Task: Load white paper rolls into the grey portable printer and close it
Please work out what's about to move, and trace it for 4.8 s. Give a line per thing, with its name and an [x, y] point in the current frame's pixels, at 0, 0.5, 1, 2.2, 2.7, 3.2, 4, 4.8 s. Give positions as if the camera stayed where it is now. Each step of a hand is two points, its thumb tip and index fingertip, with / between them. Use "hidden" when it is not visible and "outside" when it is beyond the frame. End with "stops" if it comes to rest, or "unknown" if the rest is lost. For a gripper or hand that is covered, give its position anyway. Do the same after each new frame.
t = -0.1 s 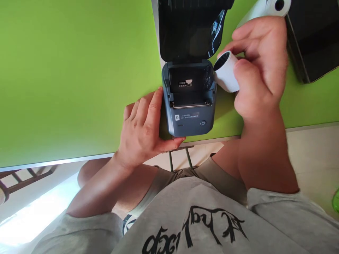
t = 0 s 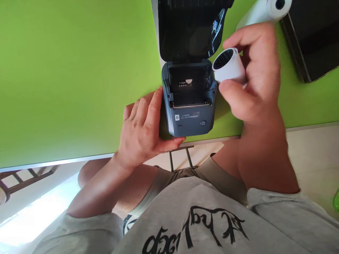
thin white paper roll with wide black core: [229, 67] [209, 73] [189, 78] [190, 94] [193, 96] [198, 114] [195, 112] [195, 112]
left hand: [189, 144]/[166, 84] [187, 146]/[166, 84] [188, 143]/[168, 84] [185, 139]/[185, 107] [185, 142]/[187, 115] [184, 141]/[187, 113] [187, 143]/[180, 102] [187, 146]/[173, 92]

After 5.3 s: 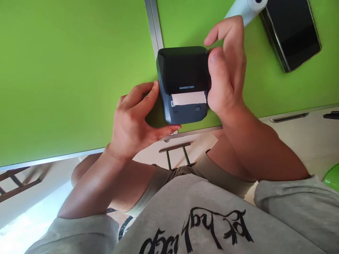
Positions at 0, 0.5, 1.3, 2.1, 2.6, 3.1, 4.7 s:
thin white paper roll with wide black core: [189, 98] [189, 98] [189, 98] [188, 82] hidden hidden [223, 48]
thick white paper roll with narrow core: [247, 8] [247, 8] [247, 8] [247, 8] [247, 8] [247, 8] [245, 1]
left hand: [182, 131]/[168, 81] [183, 135]/[165, 83] [186, 136]/[164, 84] [185, 136]/[165, 85] [186, 137]/[165, 86] [185, 133]/[163, 85] [183, 132]/[162, 84]
right hand: [221, 46]/[205, 53] [208, 55]/[204, 48] [221, 13]/[219, 9] [185, 87]/[183, 73] unknown

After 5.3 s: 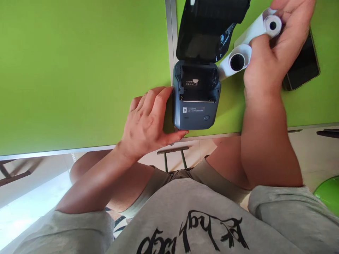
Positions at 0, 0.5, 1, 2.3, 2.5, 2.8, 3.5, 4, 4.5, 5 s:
thick white paper roll with narrow core: [260, 30] [254, 31] [257, 37] hidden hidden [207, 81] [198, 88] [198, 94] [199, 95] [199, 111]
left hand: [191, 135]/[177, 89] [192, 135]/[178, 88] [190, 135]/[178, 88] [191, 135]/[175, 89] [191, 134]/[176, 89] [190, 134]/[177, 89] [191, 134]/[178, 84] [188, 135]/[191, 107] [187, 135]/[191, 108] [187, 135]/[189, 110]
right hand: [259, 43]/[262, 20] [242, 47]/[266, 7] [242, 59]/[256, 23] unknown

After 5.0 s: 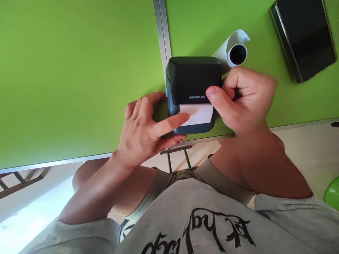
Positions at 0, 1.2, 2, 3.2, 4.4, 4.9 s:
thick white paper roll with narrow core: [197, 114] [195, 113] [195, 113] [195, 113] [294, 25] [302, 18]
left hand: [185, 140]/[185, 113] [188, 133]/[181, 100] [189, 145]/[169, 86] [189, 142]/[166, 85] stops
right hand: [207, 87]/[232, 105] [199, 86]/[232, 105] [210, 89]/[229, 103] [208, 56]/[194, 55] [264, 30]/[271, 30] [278, 29]/[298, 3]

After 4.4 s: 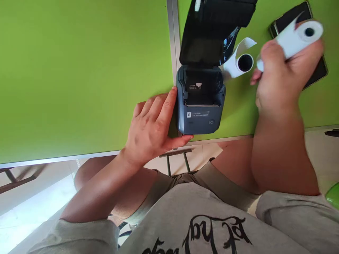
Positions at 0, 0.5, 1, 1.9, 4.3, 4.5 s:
thin white paper roll with wide black core: [240, 63] [240, 63] [240, 63] [239, 66] [238, 88] [241, 87]
thick white paper roll with narrow core: [292, 41] [300, 36] [282, 45] stops
right hand: [266, 43]/[272, 44] [279, 43]/[296, 23] unknown

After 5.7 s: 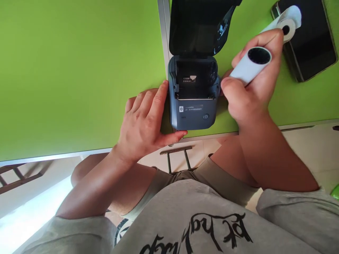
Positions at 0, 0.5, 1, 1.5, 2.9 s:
thin white paper roll with wide black core: [250, 66] [256, 41] [244, 25] [209, 57] [193, 96]
left hand: [190, 140]/[170, 82] [189, 138]/[170, 80] [189, 135]/[173, 75] [189, 135]/[172, 75] [182, 132]/[187, 105]
right hand: [220, 80]/[242, 66] [216, 59]/[234, 38] [219, 70]/outside [203, 80]/[204, 54] [232, 53]/[230, 55]

